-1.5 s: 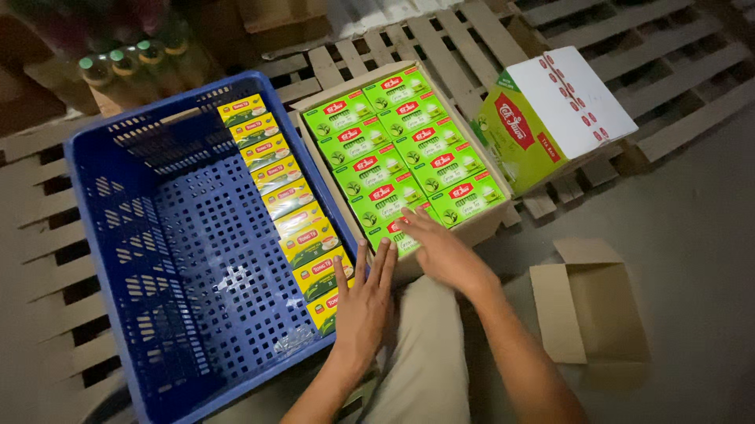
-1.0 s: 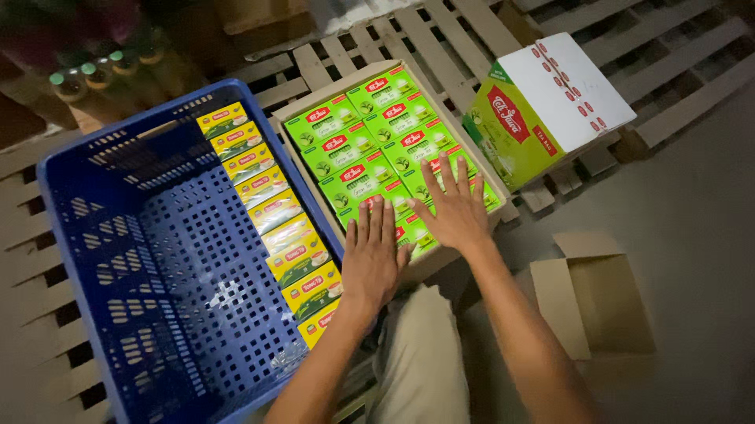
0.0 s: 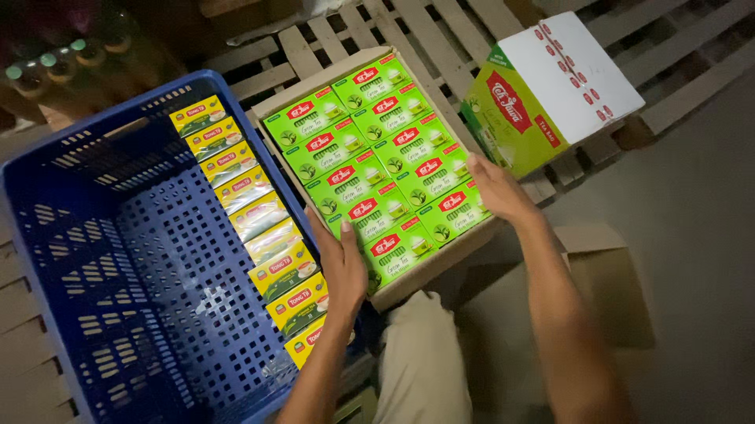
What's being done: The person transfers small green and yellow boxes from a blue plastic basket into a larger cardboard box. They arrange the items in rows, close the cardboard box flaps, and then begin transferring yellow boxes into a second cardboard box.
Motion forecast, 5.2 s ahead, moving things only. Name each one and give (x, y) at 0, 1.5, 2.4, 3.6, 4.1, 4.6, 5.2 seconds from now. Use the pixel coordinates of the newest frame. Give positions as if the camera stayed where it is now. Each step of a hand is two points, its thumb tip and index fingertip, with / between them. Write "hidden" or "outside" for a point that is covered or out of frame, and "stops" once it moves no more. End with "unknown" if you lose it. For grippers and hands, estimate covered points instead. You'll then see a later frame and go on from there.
white-topped carton of green tea boxes: (377, 171) (384, 172) (385, 171) (382, 178) (393, 186) (383, 175) (390, 174)
left hand: (338, 223)/(303, 207) (317, 174)/(292, 154) (330, 185)/(296, 163) (367, 238)/(335, 200) (338, 246)/(324, 207) (318, 213)/(304, 189) (292, 141)/(269, 121)
right hand: (466, 152)/(463, 151) (458, 140)/(448, 138) (455, 135)/(453, 131) (516, 247)/(508, 248) (581, 245)/(569, 233) (435, 231)/(438, 220) (378, 211)/(383, 172)

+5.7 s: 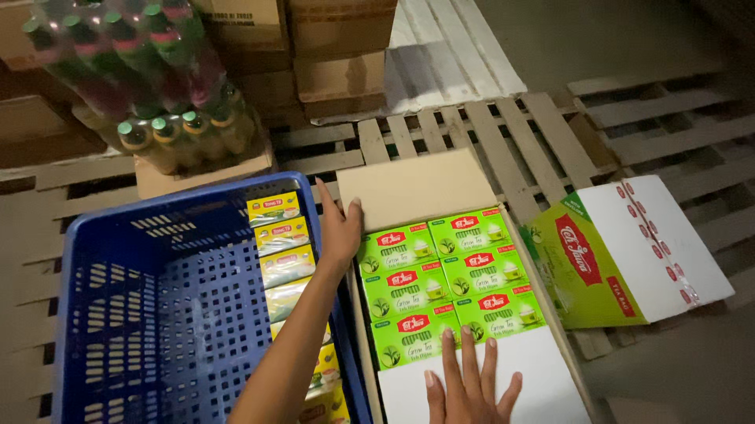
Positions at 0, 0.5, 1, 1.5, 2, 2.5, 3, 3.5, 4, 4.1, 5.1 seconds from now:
white-topped carton of green tea boxes: (460, 312) (464, 339) (470, 344) (465, 343) (457, 335) (458, 346) (462, 341) (460, 345) (472, 343) (473, 349) (467, 351)
left hand: (354, 200)/(313, 179) (413, 288)/(414, 261) (482, 353)/(438, 289) (475, 341)/(442, 287) (489, 350)/(445, 293) (438, 328)/(429, 286) (489, 348)/(465, 303) (433, 353)/(421, 318) (409, 383)/(368, 354) (413, 387)/(374, 354) (432, 423)/(375, 367)
right hand: (427, 376)/(448, 334) (473, 399)/(518, 365) outside/(531, 388) outside/(504, 401) outside/(591, 394) (608, 414)/(570, 389) (526, 382)/(535, 344) (517, 358)/(536, 321) (553, 351)/(564, 316) (554, 353)/(563, 314) (553, 344)/(566, 309)

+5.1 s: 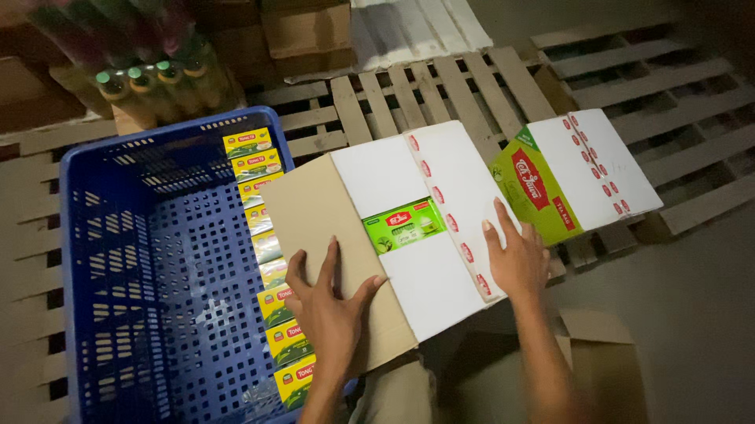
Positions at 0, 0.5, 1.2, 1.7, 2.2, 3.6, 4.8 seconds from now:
white-topped carton of green tea boxes: (413, 232) (397, 236) (404, 233) (406, 230) (406, 228) (403, 222) (539, 180)
left hand: (381, 278)/(335, 242) (344, 304)/(337, 253) (411, 278)/(406, 250) (415, 266)/(325, 222) (415, 265)/(323, 221) (372, 213)/(332, 215) (516, 182)/(474, 181)
right hand: (486, 227)/(498, 201) (467, 234)/(479, 207) (466, 234)/(483, 209) (464, 231)/(498, 215) (462, 231)/(498, 215) (435, 200)/(456, 199) (570, 165)/(586, 163)

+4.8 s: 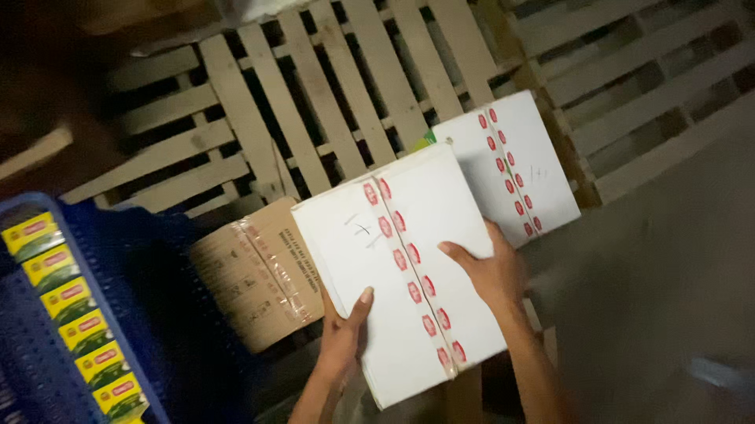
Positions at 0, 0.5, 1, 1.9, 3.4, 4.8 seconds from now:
white-topped carton of green tea boxes: (403, 273) (389, 254) (384, 240) (366, 245) (371, 239) (371, 239)
closed white and green tea carton: (507, 168) (507, 168) (507, 168) (507, 168) (497, 179) (487, 203)
left hand: (367, 292)/(335, 264) (366, 262)/(338, 241) (366, 247)/(332, 228) (396, 211)/(400, 162) (415, 232)/(420, 204) (382, 356)/(397, 344)
right hand: (444, 246)/(472, 225) (426, 225)/(443, 208) (419, 219)/(434, 199) (467, 254)/(504, 242) (484, 259)/(486, 261) (461, 390)/(457, 381)

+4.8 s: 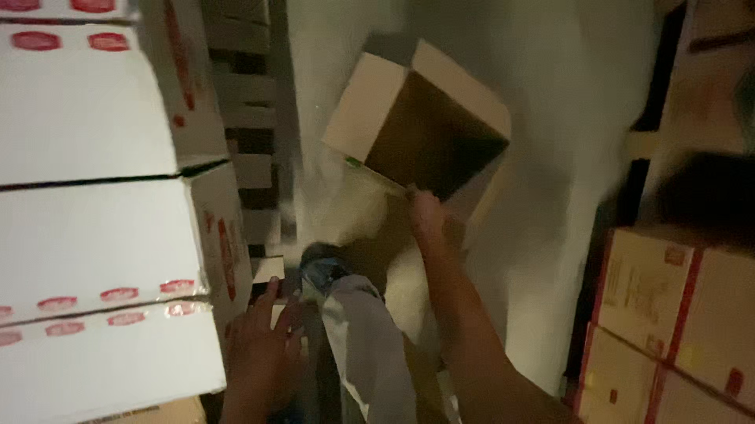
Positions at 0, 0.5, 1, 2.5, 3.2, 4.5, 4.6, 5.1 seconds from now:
open brown cardboard box: (427, 139) (441, 198) (266, 379) outside outside stops
left hand: (298, 336)/(295, 304) outside outside outside outside outside outside outside
right hand: (420, 201)/(410, 197) (411, 249)/(413, 244) outside outside outside outside outside outside

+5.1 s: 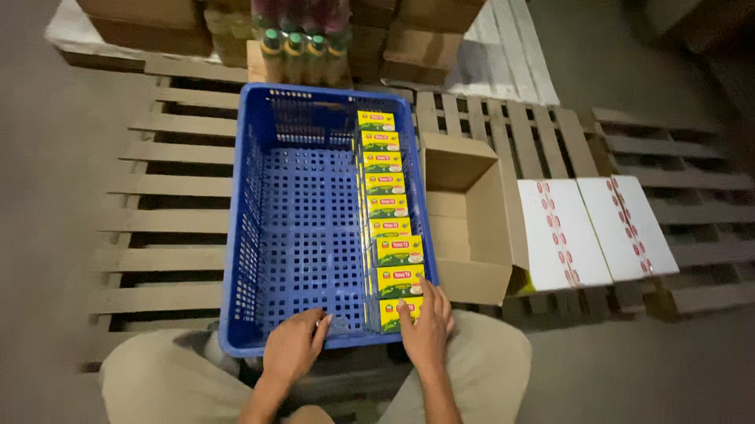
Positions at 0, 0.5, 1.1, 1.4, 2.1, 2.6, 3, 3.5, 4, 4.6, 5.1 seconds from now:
small yellow tea box: (399, 250) (399, 250) (401, 250) (398, 248) (376, 238) (448, 264) (469, 231) (458, 199) stops
left hand: (330, 321)/(322, 324) (344, 301)/(339, 299) (399, 245)/(366, 235) (393, 243)/(373, 236) (369, 252)/(356, 220) (438, 279)/(441, 237) (454, 239)/(461, 201) (445, 239)/(429, 237) (449, 233)/(434, 235) stops
right hand: (403, 304)/(422, 280) (416, 315)/(430, 293) (418, 315)/(432, 295) (419, 312)/(433, 295) (428, 307)/(438, 290) (448, 291)/(457, 238) (471, 254)/(471, 215) (468, 210)/(462, 193) (457, 202)/(455, 193) (456, 205)/(459, 189) (459, 226)/(459, 207)

